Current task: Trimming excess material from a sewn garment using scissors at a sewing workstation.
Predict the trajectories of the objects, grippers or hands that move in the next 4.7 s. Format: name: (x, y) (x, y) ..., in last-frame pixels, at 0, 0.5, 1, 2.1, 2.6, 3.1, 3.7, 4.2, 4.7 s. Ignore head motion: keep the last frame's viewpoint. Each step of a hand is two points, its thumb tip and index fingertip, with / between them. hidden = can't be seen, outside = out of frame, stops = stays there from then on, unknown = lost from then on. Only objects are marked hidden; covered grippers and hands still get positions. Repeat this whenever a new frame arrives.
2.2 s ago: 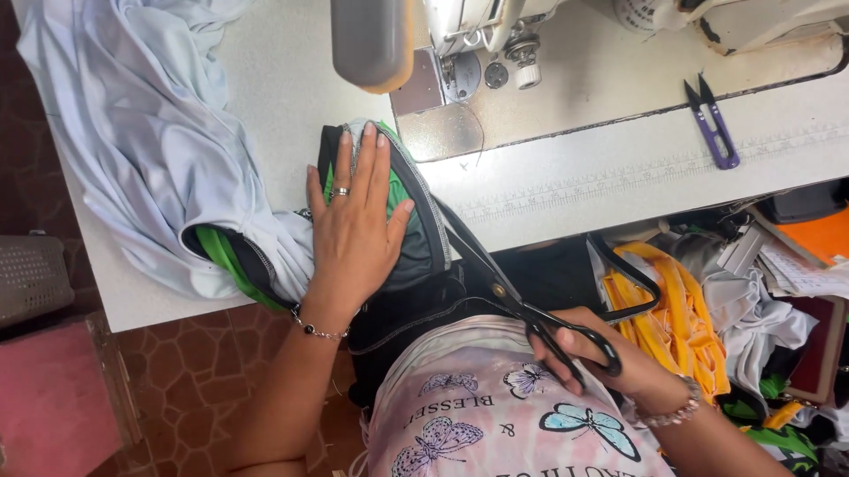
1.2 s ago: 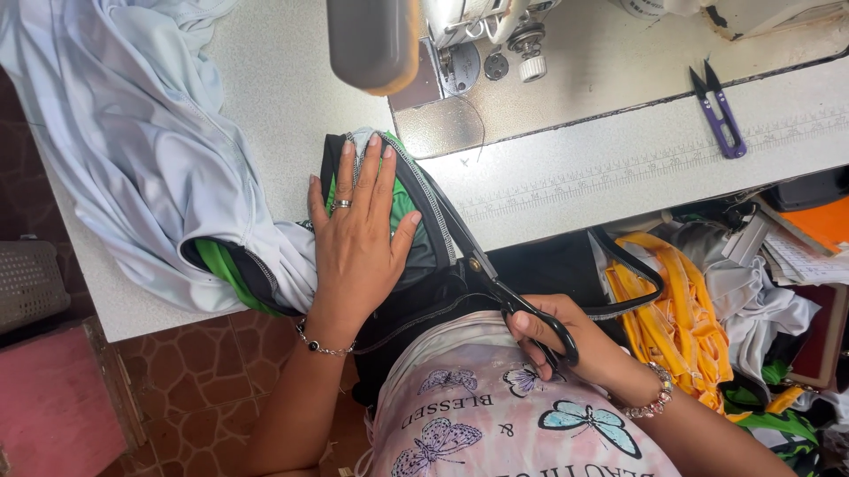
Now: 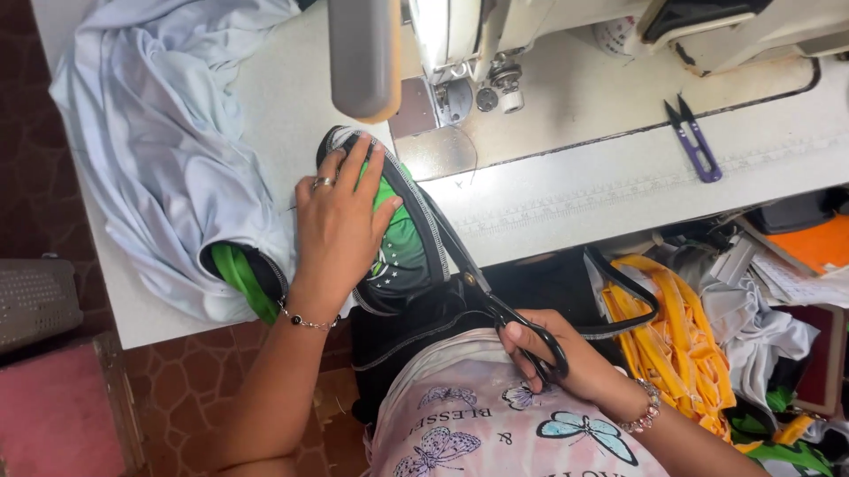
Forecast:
large black scissors: (483, 291) (475, 286) (477, 288) (483, 282) (490, 282) (491, 286) (498, 295) (500, 296) (485, 291)
left hand: (392, 199)/(382, 153) (389, 198)/(388, 174) (390, 196)/(409, 161) (396, 195)/(409, 182) (397, 196)/(397, 195) (396, 198)/(405, 189) (377, 204)/(422, 190) (396, 199)/(404, 200) (399, 196)/(406, 199)
right hand: (506, 324)/(515, 356) (501, 313)/(504, 347) (498, 319)/(505, 348) (504, 316)/(515, 343) (510, 318)/(531, 344) (518, 319)/(523, 349) (524, 331)/(536, 356) (524, 331)/(535, 359) (495, 343)/(526, 355)

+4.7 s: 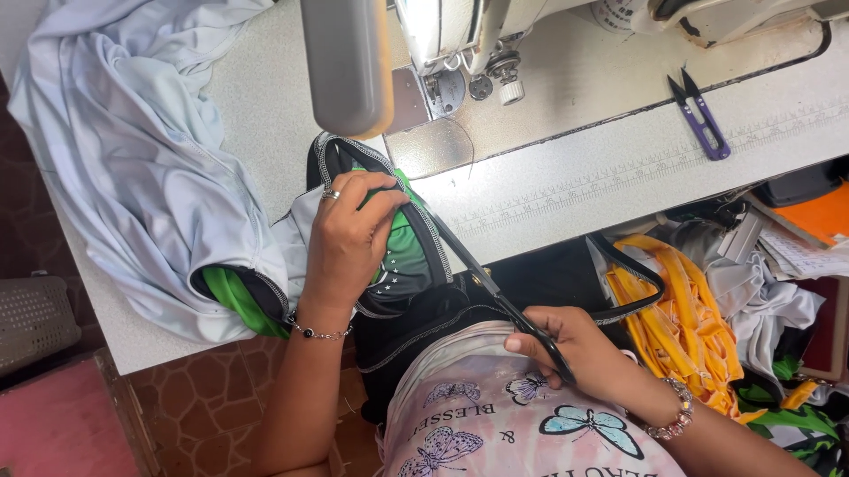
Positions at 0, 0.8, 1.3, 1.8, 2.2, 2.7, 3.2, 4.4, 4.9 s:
large black scissors: (491, 289) (489, 288) (482, 276) (480, 274) (476, 273) (492, 286) (475, 276) (492, 289) (497, 293)
white, green and black jersey: (212, 209) (216, 206) (214, 209) (211, 209) (207, 203) (204, 204) (204, 207) (167, 183) (177, 190)
left hand: (395, 198)/(403, 200) (392, 198)/(406, 202) (396, 202)/(410, 205) (403, 199)/(382, 175) (401, 199)/(381, 177) (408, 218)/(385, 177) (412, 225)/(392, 183) (357, 157)/(362, 151) (366, 156)/(378, 155)
right hand: (504, 342)/(537, 352) (500, 329)/(525, 349) (491, 326)/(511, 348) (488, 317)/(506, 343) (482, 321)/(517, 341) (514, 319)/(532, 352) (491, 312)/(510, 343) (509, 326)/(536, 350) (517, 328)/(537, 356)

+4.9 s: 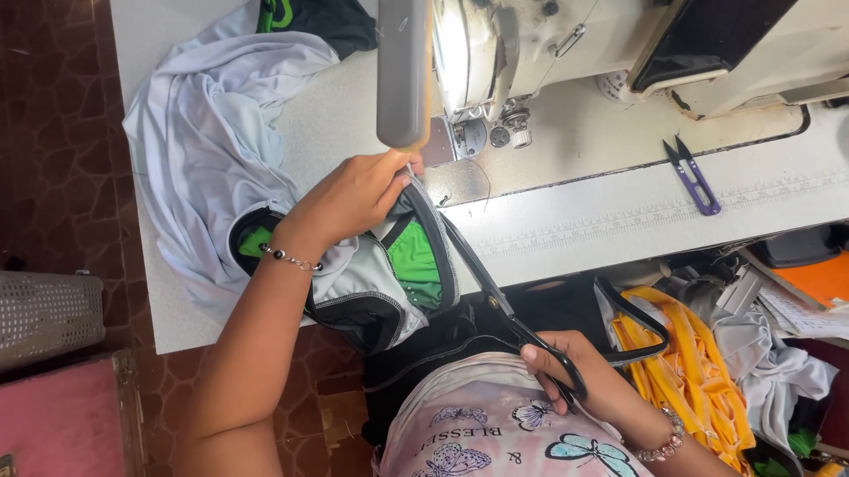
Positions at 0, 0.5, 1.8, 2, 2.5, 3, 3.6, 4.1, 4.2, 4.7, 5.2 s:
large black scissors: (504, 310) (506, 315) (488, 300) (490, 301) (494, 298) (623, 186) (622, 119) stops
white, green and black jersey: (245, 192) (256, 196) (270, 197) (271, 196) (272, 194) (259, 204) (259, 204) (257, 195) (249, 184) (218, 190) (211, 201)
left hand: (401, 179)/(411, 180) (423, 223)/(422, 191) (434, 242)/(414, 200) (435, 243)/(410, 194) (434, 249)/(420, 216) (509, 229)/(496, 168) (480, 245)/(502, 212) (398, 198)/(408, 176) (387, 188)/(393, 175) (400, 153)/(369, 179) (371, 219)/(366, 206)
right hand: (520, 345)/(538, 376) (546, 345)/(545, 385) (504, 341)/(515, 370) (504, 341)/(520, 370) (507, 337)/(524, 367) (605, 236)/(656, 232) (604, 171)/(604, 158) (469, 253)/(440, 222) (471, 327)/(454, 321) (414, 234)/(408, 233) (444, 227)/(442, 215)

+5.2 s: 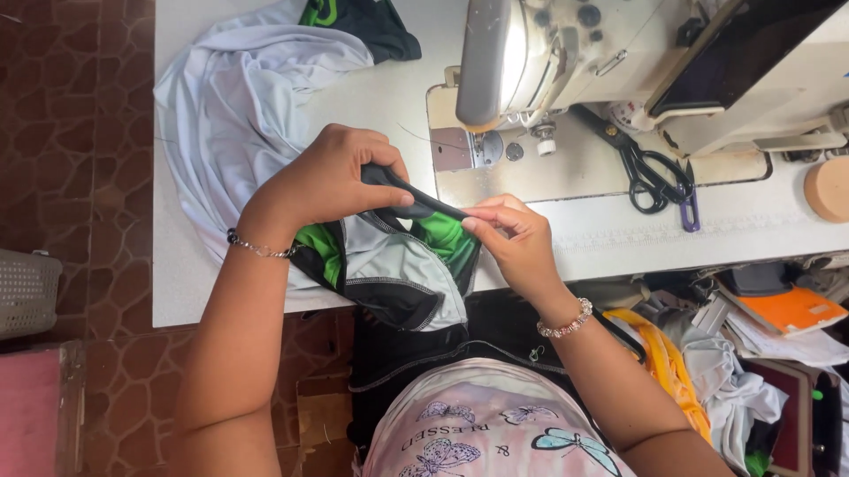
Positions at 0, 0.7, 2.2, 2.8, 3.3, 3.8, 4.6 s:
white, green and black jersey: (265, 166) (294, 173) (316, 131) (311, 135) (311, 134) (318, 122) (333, 136)
left hand: (408, 202)/(405, 190) (463, 184)/(460, 178) (435, 146)/(451, 148) (453, 150)/(472, 139) (454, 151)/(466, 146) (478, 199)/(474, 183) (499, 215)/(497, 192)
right hand: (464, 223)/(463, 212) (487, 244)/(481, 226) (501, 177)/(516, 187) (717, 166)/(708, 194) (737, 165)/(746, 148) (496, 182)/(482, 189) (499, 199)/(494, 201)

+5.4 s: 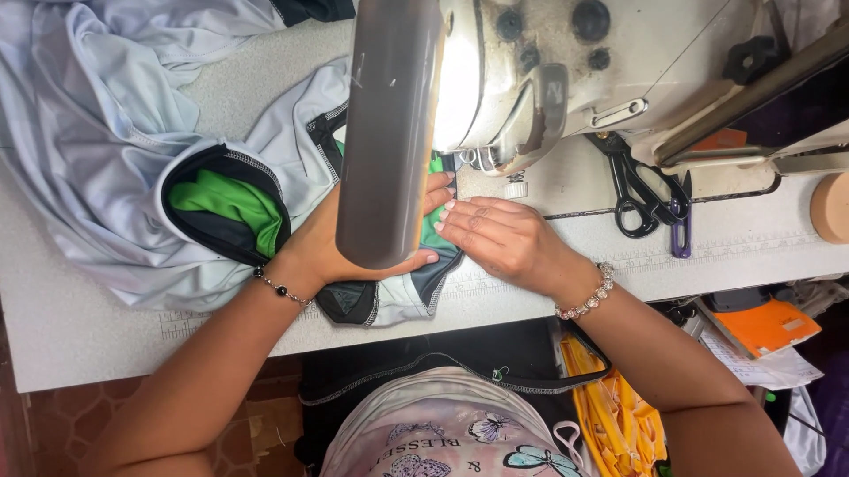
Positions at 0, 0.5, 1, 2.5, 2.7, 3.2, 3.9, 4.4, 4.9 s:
white, green and black jersey: (199, 148) (200, 145) (190, 151) (192, 151) (186, 148) (181, 149) (194, 140) (185, 146) (122, 179)
left hand: (426, 260)/(446, 199) (416, 258)/(439, 195) (438, 240)/(427, 202) (400, 148)/(409, 151) (401, 150)/(413, 143) (417, 147)/(424, 125) (437, 244)/(443, 195) (425, 231)/(416, 204) (246, 189)/(258, 203)
right hand: (453, 232)/(441, 232) (452, 237)/(440, 233) (450, 238)/(437, 235) (461, 213)/(449, 216) (459, 218)/(443, 215) (455, 219)/(440, 217) (453, 221)/(455, 227) (446, 214)/(445, 219) (444, 189)/(435, 189)

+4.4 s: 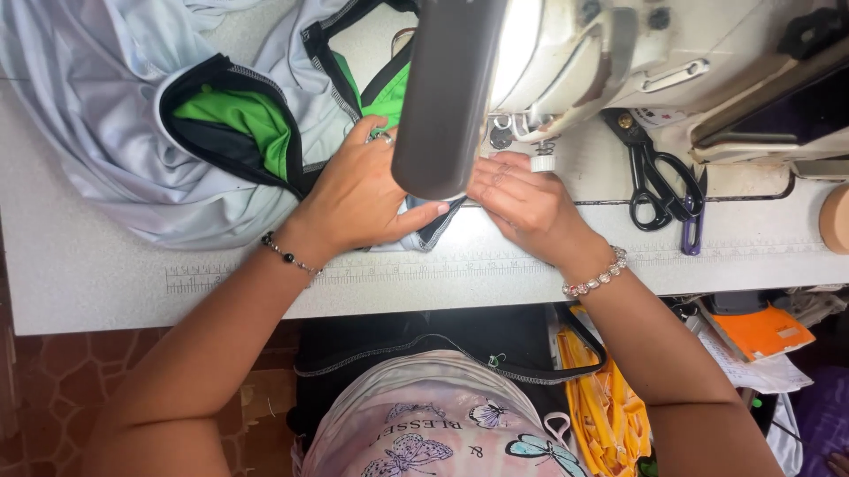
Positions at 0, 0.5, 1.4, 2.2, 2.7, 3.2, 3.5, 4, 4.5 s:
white, green and black jersey: (206, 93) (140, 120) (241, 139) (242, 116) (235, 109) (209, 123) (243, 143) (259, 134) (252, 119)
left hand: (440, 205)/(433, 178) (268, 141)/(280, 156) (453, 249)/(463, 197) (441, 223)/(444, 187) (437, 200)/(447, 177) (382, 258)/(393, 263) (479, 315)/(482, 279) (472, 223)/(485, 170) (456, 212)/(465, 176)
right hand: (465, 188)/(464, 193) (464, 162)/(456, 162) (473, 240)/(466, 238) (469, 207)/(463, 208) (472, 181)/(457, 172) (454, 179)/(449, 177) (464, 238)/(459, 228) (477, 229)/(472, 224) (467, 224)/(457, 215)

